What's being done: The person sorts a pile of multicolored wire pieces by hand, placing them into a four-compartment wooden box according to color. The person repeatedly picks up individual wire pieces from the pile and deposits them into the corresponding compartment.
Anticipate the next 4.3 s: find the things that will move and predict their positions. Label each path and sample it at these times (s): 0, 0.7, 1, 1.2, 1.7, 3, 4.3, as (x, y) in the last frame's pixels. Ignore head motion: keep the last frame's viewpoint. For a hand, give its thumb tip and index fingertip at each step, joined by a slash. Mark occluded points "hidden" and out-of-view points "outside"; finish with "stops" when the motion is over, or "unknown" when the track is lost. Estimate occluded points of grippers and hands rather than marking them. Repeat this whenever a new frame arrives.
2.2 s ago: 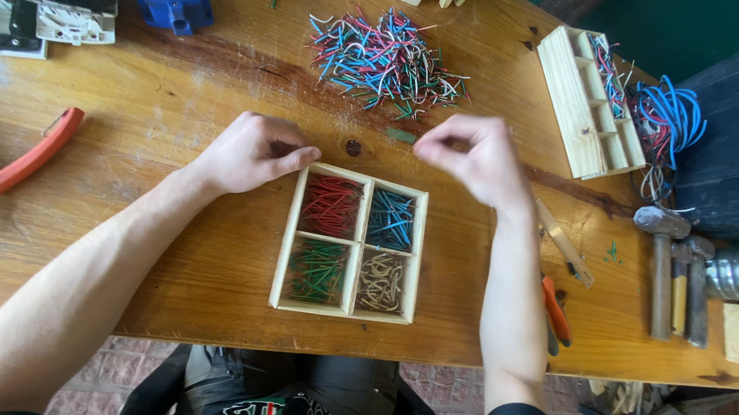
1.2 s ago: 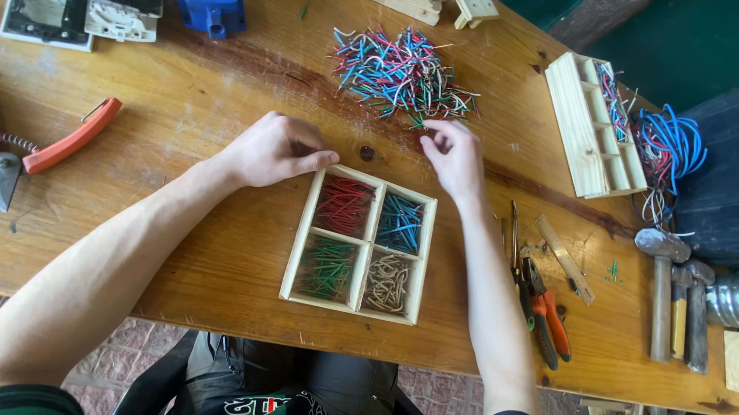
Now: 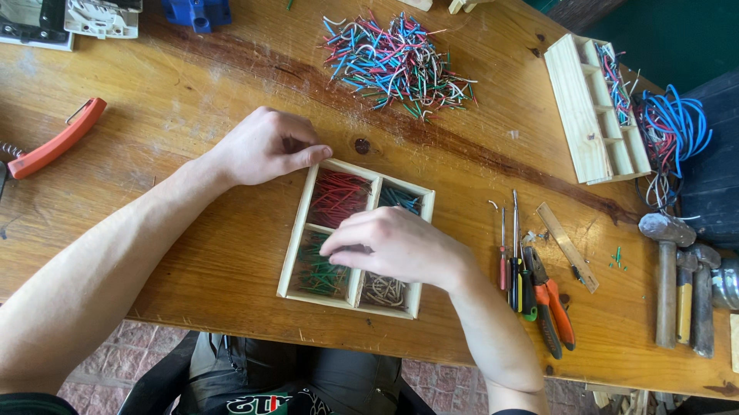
green wire piece: hidden (415, 110) (415, 109) (421, 110) (362, 188) hidden hidden
green wire piece: hidden hidden hidden (417, 115) (417, 115) (383, 111) hidden
right hand: (333, 251)/(324, 249) (420, 124)/(427, 112) (421, 116)/(422, 112) (428, 114)/(429, 113) (376, 187)/(370, 186) (389, 117)/(379, 104) (431, 144)/(421, 137)

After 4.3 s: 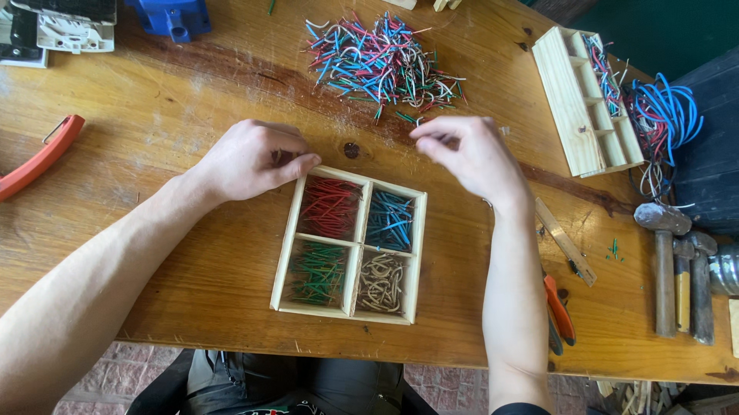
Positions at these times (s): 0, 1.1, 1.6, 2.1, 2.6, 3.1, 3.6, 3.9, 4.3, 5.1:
green wire piece: (406, 118) (412, 121) (350, 222) hidden hidden hidden hidden hidden hidden hidden
green wire piece: hidden (400, 127) (400, 127) (400, 127) (397, 131) (344, 218) (329, 245) hidden hidden hidden
right hand: (421, 147)/(411, 140) (415, 130)/(415, 125) (360, 224)/(346, 216) (400, 146)/(393, 139) (405, 136)/(405, 136) (353, 214)/(344, 210) (342, 242)/(334, 238) (345, 232)/(333, 233) (431, 129)/(428, 118) (407, 131)/(394, 122)

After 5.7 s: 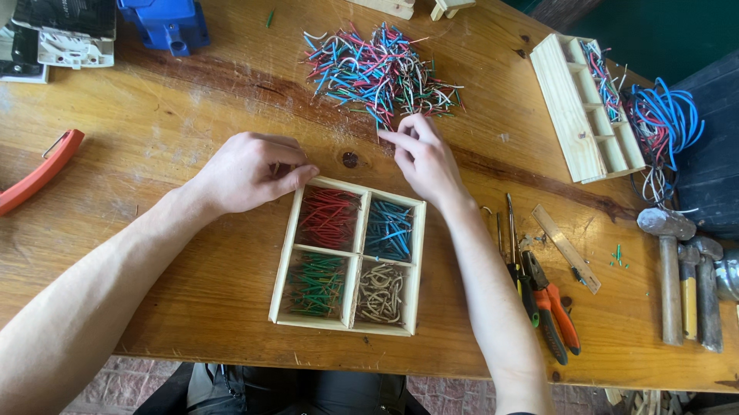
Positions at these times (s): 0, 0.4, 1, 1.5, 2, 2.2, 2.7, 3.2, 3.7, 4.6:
green wire piece: (376, 127) (379, 130) (331, 244) hidden hidden hidden hidden hidden hidden hidden
red wire piece: hidden hidden (393, 133) (393, 133) (394, 130) (405, 120) (338, 209) hidden hidden hidden
green wire piece: hidden hidden hidden hidden hidden hidden hidden (383, 123) (388, 128) (336, 277)
right hand: (399, 146)/(381, 138) (378, 144)/(382, 140) (355, 244)/(354, 243) (413, 148)/(414, 143) (405, 142)/(403, 142) (414, 138)/(412, 140) (353, 209)/(349, 210) (457, 147)/(450, 126) (394, 139)/(395, 131) (352, 265)/(353, 269)

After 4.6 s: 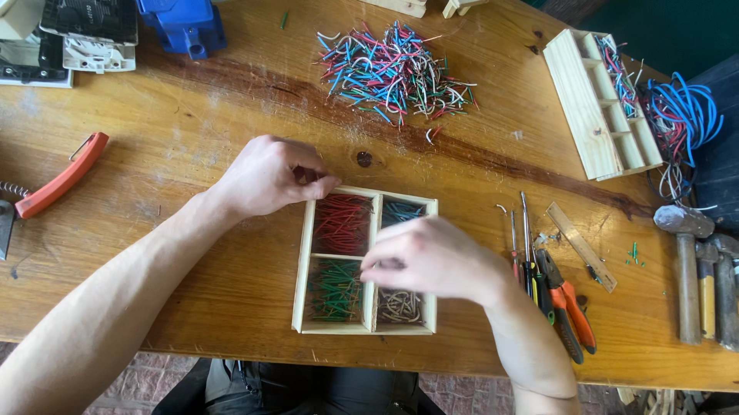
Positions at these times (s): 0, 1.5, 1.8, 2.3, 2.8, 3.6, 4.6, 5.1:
left hand: (334, 180)/(324, 183) (337, 181)/(317, 191) (337, 182)/(316, 190) (338, 184)/(318, 190) (338, 183)/(316, 189) (337, 180)/(316, 189) (337, 177)/(310, 189) (336, 176)/(307, 189)
right hand: (368, 264)/(368, 267) (423, 200)/(418, 197) (434, 140)/(437, 129) (385, 130)/(375, 113) (383, 141)/(385, 138) (398, 179)/(389, 168) (368, 116)/(365, 113) (415, 204)/(403, 202)

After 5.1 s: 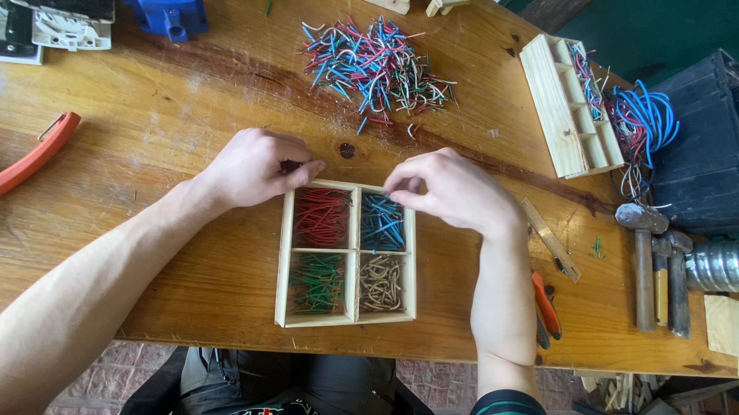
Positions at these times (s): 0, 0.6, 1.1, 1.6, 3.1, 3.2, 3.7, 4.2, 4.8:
blue wire piece: (361, 124) (361, 124) (384, 143) hidden hidden hidden hidden hidden hidden
right hand: (397, 193)/(386, 191) (380, 127)/(367, 118) (394, 149)/(390, 146) (422, 157)/(413, 147) (371, 229)/(368, 232) (394, 191)/(387, 188) (362, 96)/(354, 84) (349, 87)/(348, 84) (358, 83)/(347, 66)

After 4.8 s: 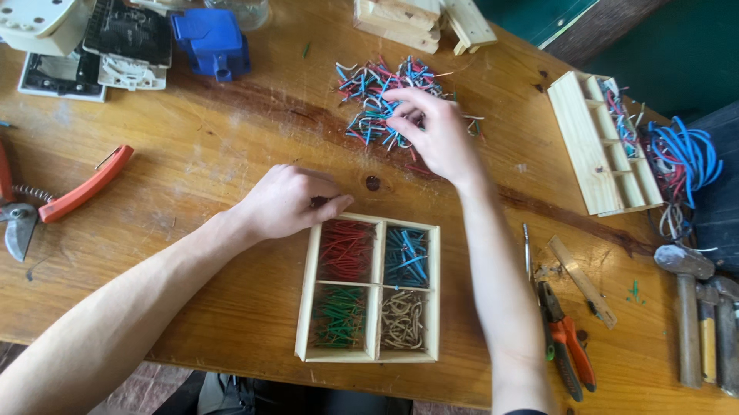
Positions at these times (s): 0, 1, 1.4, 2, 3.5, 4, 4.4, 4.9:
red wire piece: hidden hidden hidden hidden hidden (330, 184) (349, 177) (358, 237)
left hand: (349, 199)/(327, 209) (351, 199)/(323, 211) (350, 198)/(325, 212) (350, 197)/(321, 213) (321, 186)/(318, 179) (325, 184)/(319, 175) (333, 176)/(335, 171) (329, 166)/(333, 155)
right hand: (391, 121)/(381, 105) (391, 152)/(378, 128) (400, 150)/(383, 141) (376, 146)/(369, 144) (361, 171)/(368, 171) (366, 259)/(369, 263) (366, 182)/(360, 170) (373, 232)/(366, 231)

